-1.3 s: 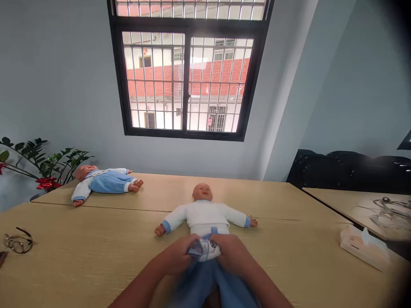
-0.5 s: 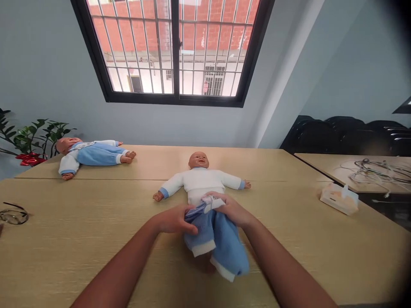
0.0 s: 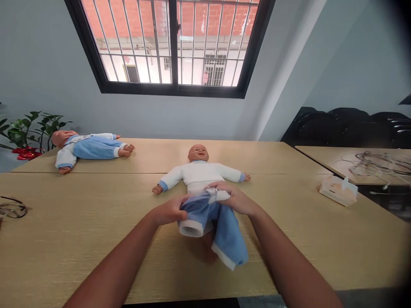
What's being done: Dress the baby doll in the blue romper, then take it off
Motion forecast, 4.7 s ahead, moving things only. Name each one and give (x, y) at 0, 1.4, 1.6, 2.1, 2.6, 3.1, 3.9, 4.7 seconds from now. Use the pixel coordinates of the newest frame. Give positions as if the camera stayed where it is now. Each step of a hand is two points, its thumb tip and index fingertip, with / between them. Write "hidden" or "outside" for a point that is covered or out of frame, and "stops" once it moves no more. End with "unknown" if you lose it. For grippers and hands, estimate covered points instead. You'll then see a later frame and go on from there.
baby doll in white top: (202, 180) (204, 180) (206, 178) (204, 177) (204, 177) (205, 178) (204, 180) (202, 192)
blue romper: (213, 222) (233, 260) (227, 254) (223, 248) (218, 241) (213, 242) (203, 210) (204, 215)
left hand: (196, 218)/(204, 204) (210, 253)/(214, 255) (197, 239)/(203, 238) (189, 216)/(187, 208) (188, 208)/(193, 208) (195, 215)/(199, 205) (172, 213)/(172, 205) (171, 268)/(175, 265)
right hand: (211, 199)/(207, 195) (207, 185)/(210, 179) (210, 183)/(209, 178) (202, 200)/(198, 180) (202, 192)/(206, 178) (200, 198)/(210, 200) (214, 184)/(208, 181) (217, 192)/(209, 180)

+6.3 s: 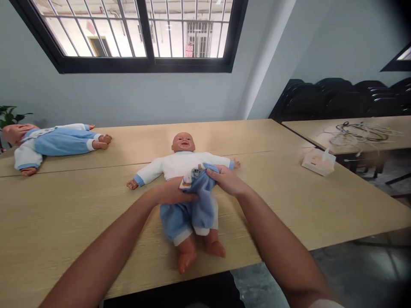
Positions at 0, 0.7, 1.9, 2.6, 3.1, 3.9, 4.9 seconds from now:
blue romper: (191, 205) (194, 201) (192, 202) (207, 220) (203, 215) (205, 203) (204, 198)
left hand: (200, 199)/(204, 184) (196, 190)/(200, 176) (191, 194)/(196, 189) (199, 248)/(197, 236) (197, 214)/(196, 195) (193, 202)/(188, 204) (196, 200)/(192, 189)
right hand: (206, 169)/(202, 176) (208, 170)/(198, 172) (215, 184)/(211, 181) (223, 169)/(215, 178) (200, 198)/(193, 185) (202, 184)/(193, 179) (204, 181)/(195, 173)

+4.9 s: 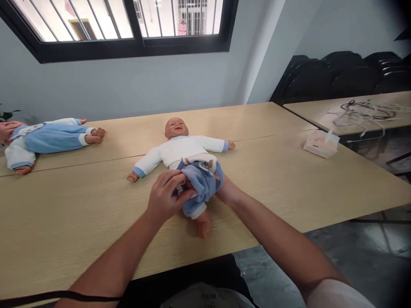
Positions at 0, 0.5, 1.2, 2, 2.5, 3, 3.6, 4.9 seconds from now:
baby doll in white top: (185, 161) (186, 162) (187, 161) (188, 161) (182, 162) (184, 163) (188, 165) (187, 170)
blue romper: (201, 187) (199, 191) (202, 187) (203, 187) (198, 174) (197, 179) (200, 184) (199, 183)
left hand: (193, 189)/(188, 178) (180, 185)/(179, 185) (195, 194)/(194, 179) (196, 195)/(193, 183) (194, 204)/(191, 189) (224, 226)/(227, 208) (182, 174)/(182, 175) (178, 185)/(185, 182)
right hand: (199, 169)/(190, 161) (196, 171)/(187, 169) (206, 163)/(189, 165) (207, 165)/(189, 167) (213, 154)/(209, 156) (232, 188)/(222, 177) (239, 207)/(236, 196) (225, 219)/(226, 202)

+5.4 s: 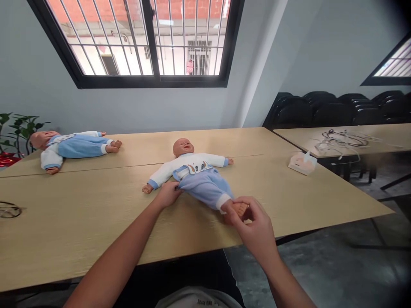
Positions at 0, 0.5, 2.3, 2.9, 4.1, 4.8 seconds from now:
blue romper: (201, 191) (202, 193) (187, 186) (181, 191) (184, 196) (195, 189)
right hand: (229, 207)/(233, 204) (200, 249)/(205, 240) (210, 183)/(202, 181) (205, 177)/(206, 177) (213, 176)/(218, 177) (210, 191)/(213, 180)

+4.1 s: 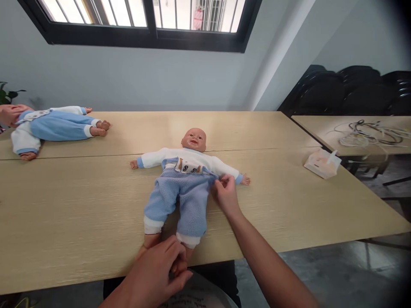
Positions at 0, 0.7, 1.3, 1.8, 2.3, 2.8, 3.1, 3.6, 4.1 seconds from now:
baby doll in white top: (186, 177) (194, 174) (189, 174) (189, 174) (189, 174) (196, 180) (189, 175) (193, 177) hidden
blue romper: (181, 196) (192, 191) (188, 191) (184, 189) (178, 186) (180, 187) (180, 187) (174, 184) (179, 190)
left hand: (185, 270)/(179, 265) (168, 170)/(166, 167) (165, 168)/(162, 169) (165, 170)/(158, 170) (164, 167)/(159, 168) (165, 166)/(167, 171) (167, 172)/(169, 172) (156, 167)/(162, 170) (160, 159)/(166, 165)
right hand: (216, 178)/(222, 178) (211, 198)/(216, 183) (181, 164)/(182, 162) (174, 165)/(174, 156) (175, 168)/(177, 173) (160, 163)/(149, 159) (165, 151)/(152, 141) (179, 157)/(171, 158) unknown

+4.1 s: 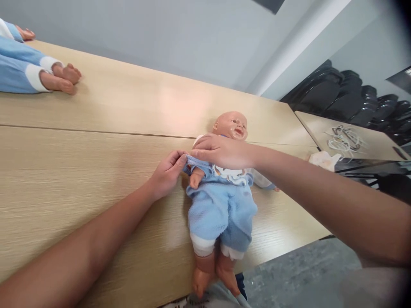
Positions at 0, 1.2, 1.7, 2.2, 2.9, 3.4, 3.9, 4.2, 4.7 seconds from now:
blue romper: (220, 204) (220, 203) (220, 199) (220, 202) (219, 205) (220, 205) (228, 203) (228, 200) (231, 204)
left hand: (188, 154)/(190, 160) (196, 180)/(176, 185) (177, 180)/(159, 190) (179, 177)/(164, 187) (164, 158)/(156, 162) (196, 178)/(196, 161) (210, 195)/(204, 178) (205, 174)/(202, 166) (251, 166)/(253, 160)

